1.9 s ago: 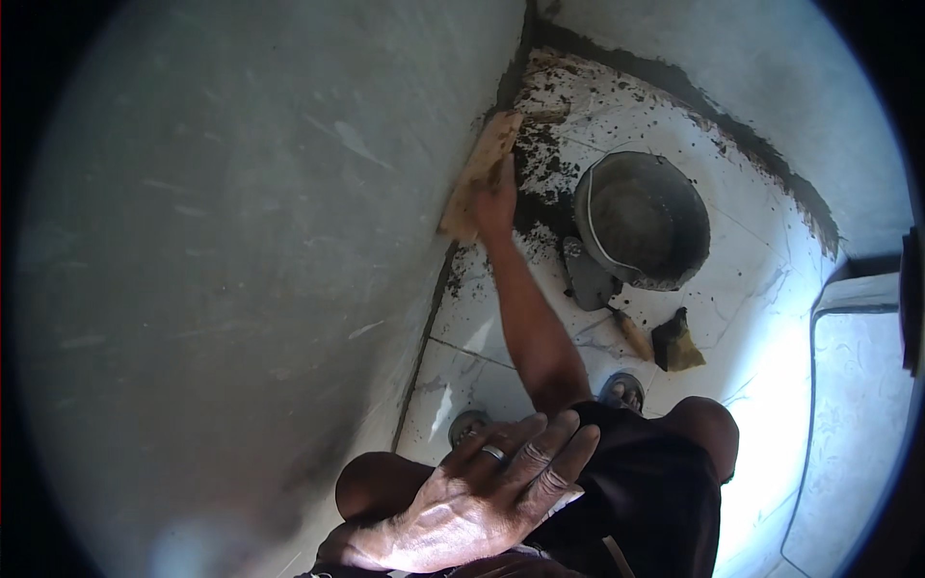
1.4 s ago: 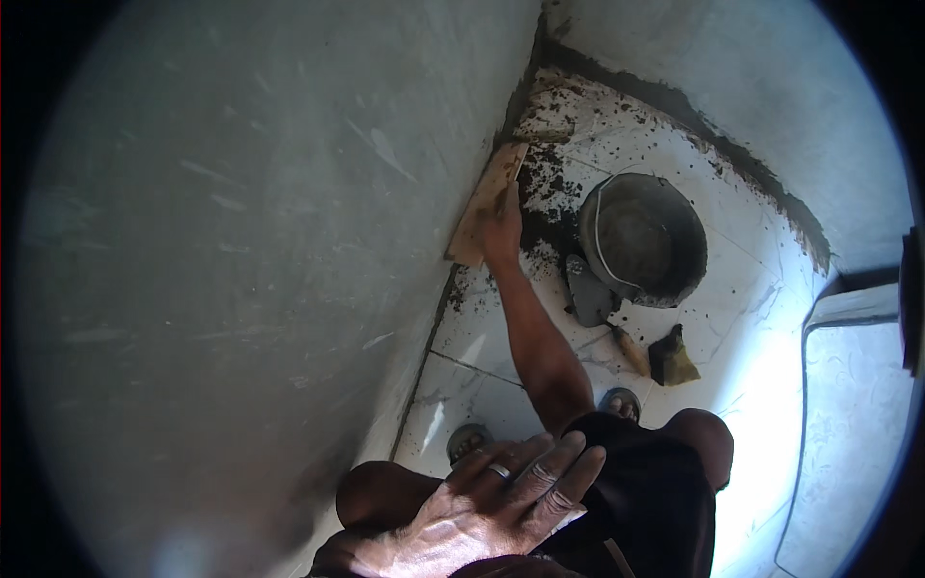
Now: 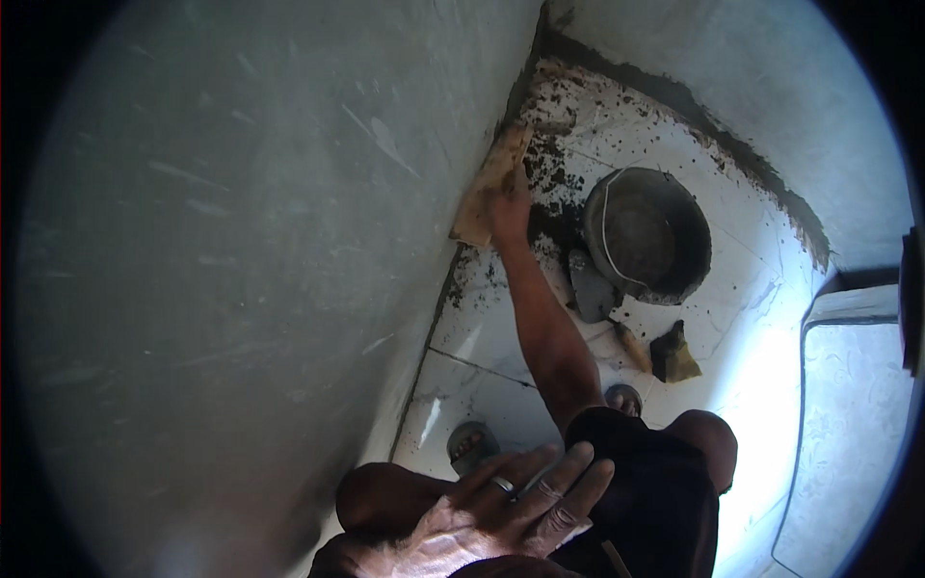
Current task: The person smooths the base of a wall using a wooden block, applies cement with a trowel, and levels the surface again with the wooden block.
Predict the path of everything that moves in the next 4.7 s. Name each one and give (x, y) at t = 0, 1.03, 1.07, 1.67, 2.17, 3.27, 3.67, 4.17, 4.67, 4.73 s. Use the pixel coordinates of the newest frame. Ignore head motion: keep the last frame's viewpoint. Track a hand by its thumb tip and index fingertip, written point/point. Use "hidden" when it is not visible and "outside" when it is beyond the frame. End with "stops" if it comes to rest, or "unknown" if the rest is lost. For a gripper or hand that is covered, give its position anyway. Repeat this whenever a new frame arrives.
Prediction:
wooden float block: (490, 182) (494, 189) (494, 192) (480, 229) (469, 257) (475, 232) (475, 237) (473, 238) (478, 220) (482, 222)
left hand: (577, 526)/(601, 464) (578, 521)/(597, 468) (578, 523)/(599, 471) (574, 527)/(599, 469) (576, 516)/(596, 462) (586, 535)/(596, 467) (578, 524)/(601, 472) (580, 525)/(599, 471) (590, 563)/(601, 477) (588, 553)/(600, 475)
right hand: (498, 185)/(517, 163) (492, 197)/(509, 174) (491, 200)/(508, 177) (489, 213)/(504, 188) (477, 241)/(500, 210) (473, 249)/(495, 217) (472, 247)/(494, 218) (476, 237)/(500, 208) (483, 219)/(505, 191) (483, 219)/(507, 191)

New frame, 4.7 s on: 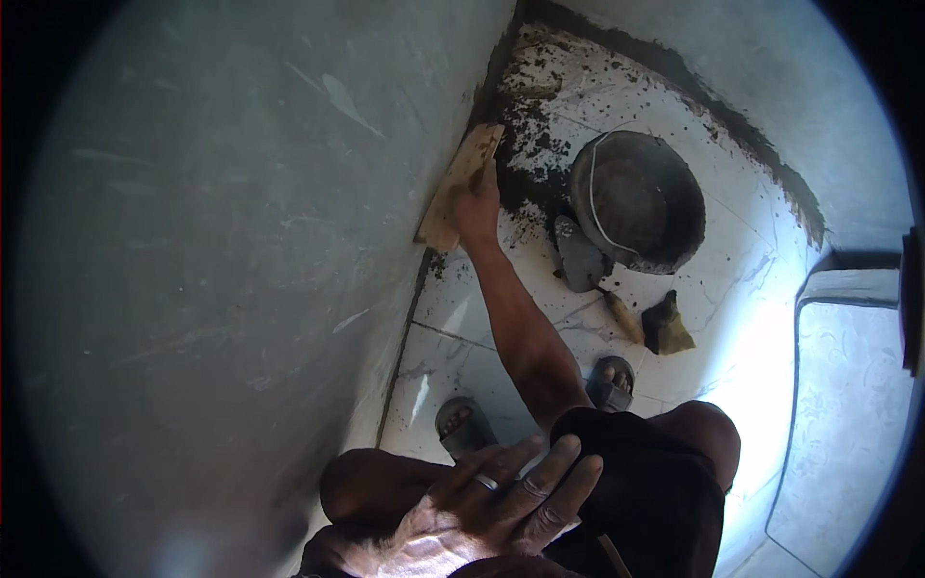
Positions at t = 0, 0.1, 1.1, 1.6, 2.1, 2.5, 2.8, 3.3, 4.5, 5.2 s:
wooden float block: (460, 188) (463, 189) (457, 208) (462, 199) (459, 219) (464, 187) (439, 255) (457, 213) (498, 226) (517, 333)
left hand: (583, 554)/(593, 462) (581, 543)/(591, 460) (577, 525)/(594, 473) (580, 554)/(593, 465) (578, 563)/(587, 465) (577, 565)/(594, 479) (583, 517)/(600, 477) (572, 516)/(589, 468) (590, 533)/(625, 490) (571, 474)/(567, 402)
right hand: (464, 186)/(487, 157) (465, 186)/(489, 157) (455, 221)/(482, 186) (464, 201)/(487, 168) (462, 210)/(486, 179) (466, 193)/(486, 161) (444, 250)/(473, 213) (456, 211)/(481, 177) (492, 237)/(508, 215) (545, 351)/(539, 329)

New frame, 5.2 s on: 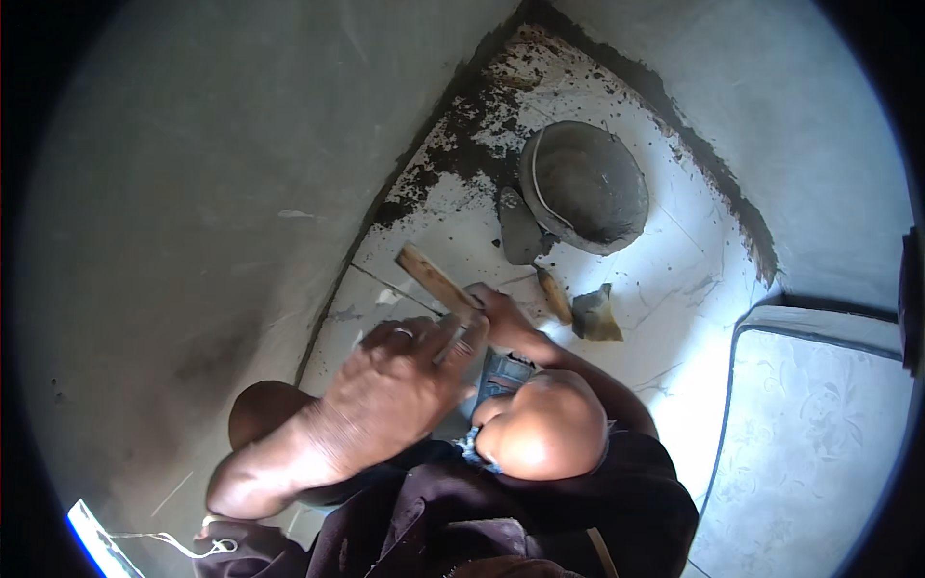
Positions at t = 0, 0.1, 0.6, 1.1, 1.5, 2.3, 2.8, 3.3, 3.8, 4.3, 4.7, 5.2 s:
wooden float block: (448, 289) (428, 292) (439, 318) (446, 320) (464, 261) (443, 212) (416, 241) (429, 218) (448, 194) (495, 150) (430, 296) (427, 284)
grey cement bucket: (584, 186) (584, 186) (583, 185) (597, 189) (639, 196) stops
left hand: (475, 403)/(478, 324) (501, 368)/(488, 283) (498, 140)/(522, 161) (552, 171)/(540, 166) (603, 195)/(584, 197) (443, 444)/(444, 374) (431, 452)/(441, 378) (419, 464)/(427, 389) (415, 457)/(418, 383) (414, 458)/(411, 382) (412, 460)/(406, 384) (408, 464)/(402, 390)
right hand: (471, 311)/(470, 289) (453, 314)/(451, 297) (446, 320)/(444, 305) (448, 317)/(446, 305) (478, 301)/(482, 274) (467, 212)/(456, 205) (446, 238)/(425, 233) (462, 221)/(440, 213) (479, 192)/(462, 185) (510, 179)/(510, 167) (465, 286)/(449, 270) (463, 281)/(450, 264)

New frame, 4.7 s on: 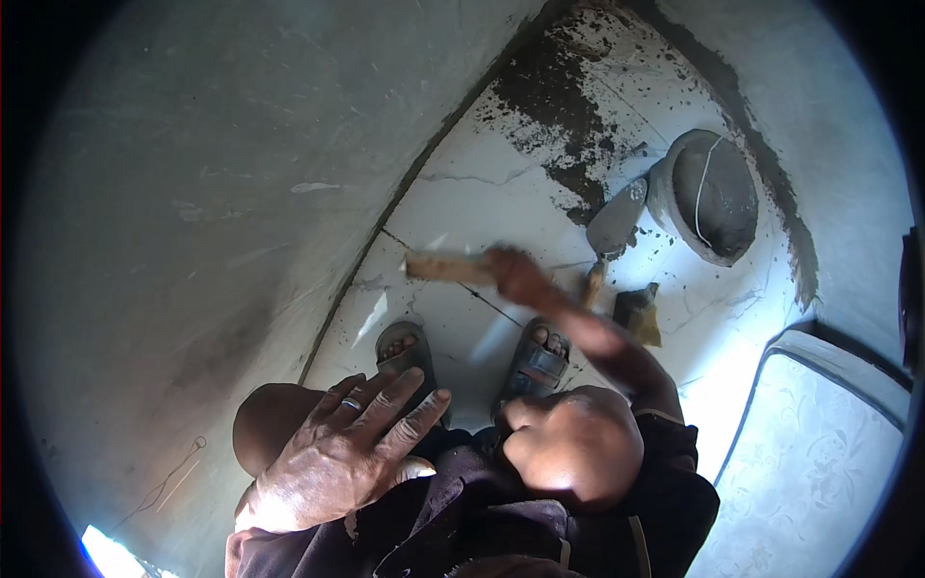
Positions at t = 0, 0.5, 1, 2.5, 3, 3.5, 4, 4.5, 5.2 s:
wooden float block: (465, 270) (464, 258) (512, 182) (472, 217) (474, 216) (466, 210) (457, 219) (446, 220) (447, 220)
trowel with wooden handle: (608, 240) (608, 240) (608, 240) (615, 298) (607, 288) (621, 168) (611, 81) (584, 152) (525, 92)
left hand: (435, 479)/(437, 399) (430, 482)/(432, 404) (425, 470)/(431, 390) (484, 209)/(479, 207) (486, 211)/(480, 208) (477, 213)/(468, 203) (462, 222)/(452, 209) (447, 225)/(432, 224) (449, 226)/(433, 223)
right hand: (504, 264)/(489, 245) (503, 259)/(491, 238) (529, 196)/(534, 182) (593, 344)/(597, 330) (575, 330)/(589, 315) (585, 197)/(604, 186) (589, 109)/(606, 86) (552, 178)/(564, 166) (545, 95)/(549, 87)

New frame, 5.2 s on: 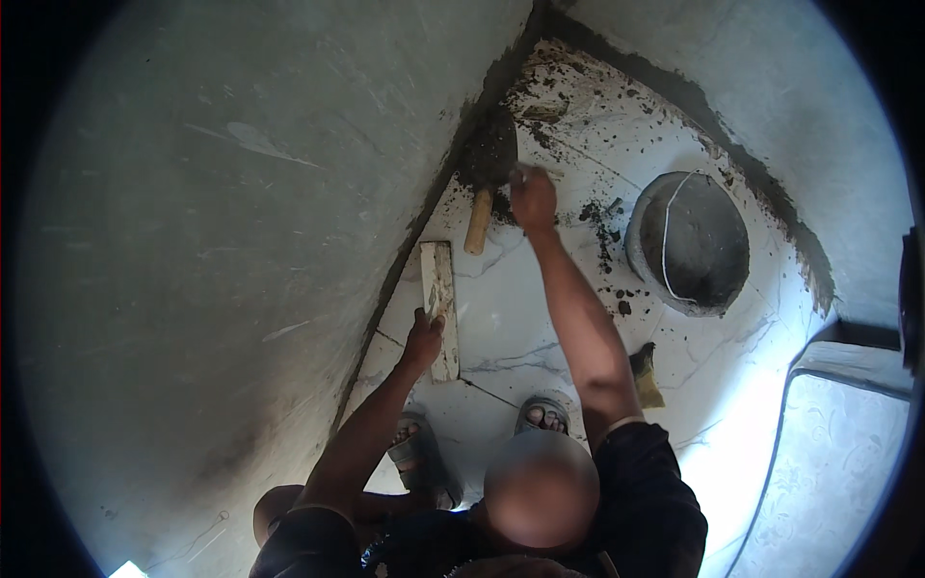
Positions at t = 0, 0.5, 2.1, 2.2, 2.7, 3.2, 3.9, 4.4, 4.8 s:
trowel with wooden handle: (487, 173) (487, 173) (487, 173) (487, 173) (487, 173) (487, 173) (489, 173) (554, 214) (748, 282)
right hand: (510, 172)/(513, 162) (505, 148)/(502, 131) (534, 176)/(535, 168) (511, 159)/(512, 147) (510, 157)/(513, 150) (531, 182)/(529, 177) (473, 203)/(476, 208) (583, 281)/(562, 273) (712, 366)/(727, 339)

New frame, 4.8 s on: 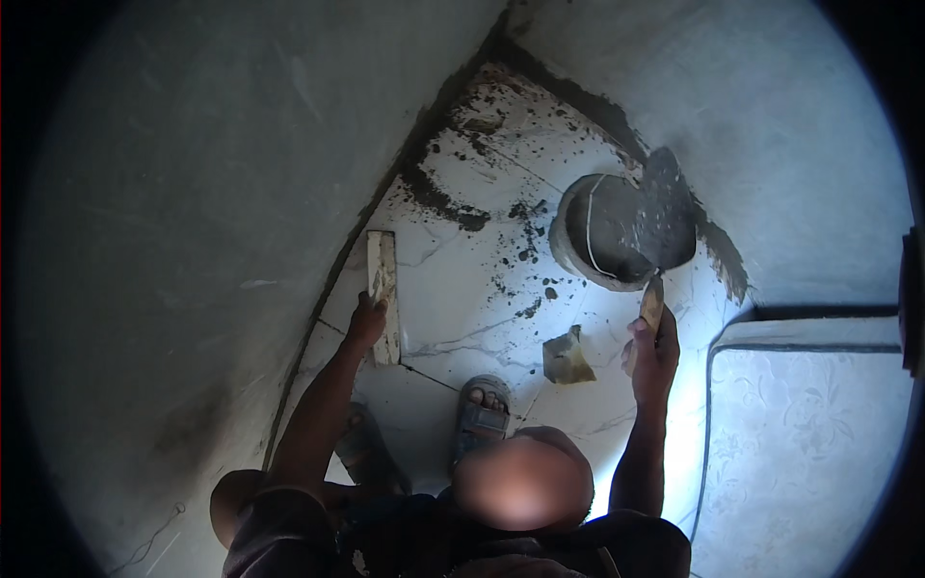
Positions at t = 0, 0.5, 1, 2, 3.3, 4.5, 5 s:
wooden float block: (383, 296) (382, 296) (381, 298) (377, 318) (379, 311) stops
trowel with wooden handle: (662, 251) (546, 250) (503, 229) (423, 189) (504, 175) (423, 199) (617, 238)
left hand: (383, 300)/(368, 297) (382, 300)/(367, 297) (381, 303)/(366, 298) (378, 324)/(362, 323) (379, 316)/(361, 314) (380, 318)/(363, 319) (379, 313)/(362, 311)
right hand: (639, 322)/(648, 302) (537, 318)/(556, 290) (480, 265)/(492, 249) (419, 212)/(413, 213) (495, 200)/(498, 192) (429, 224)/(422, 217) (620, 309)/(612, 276)

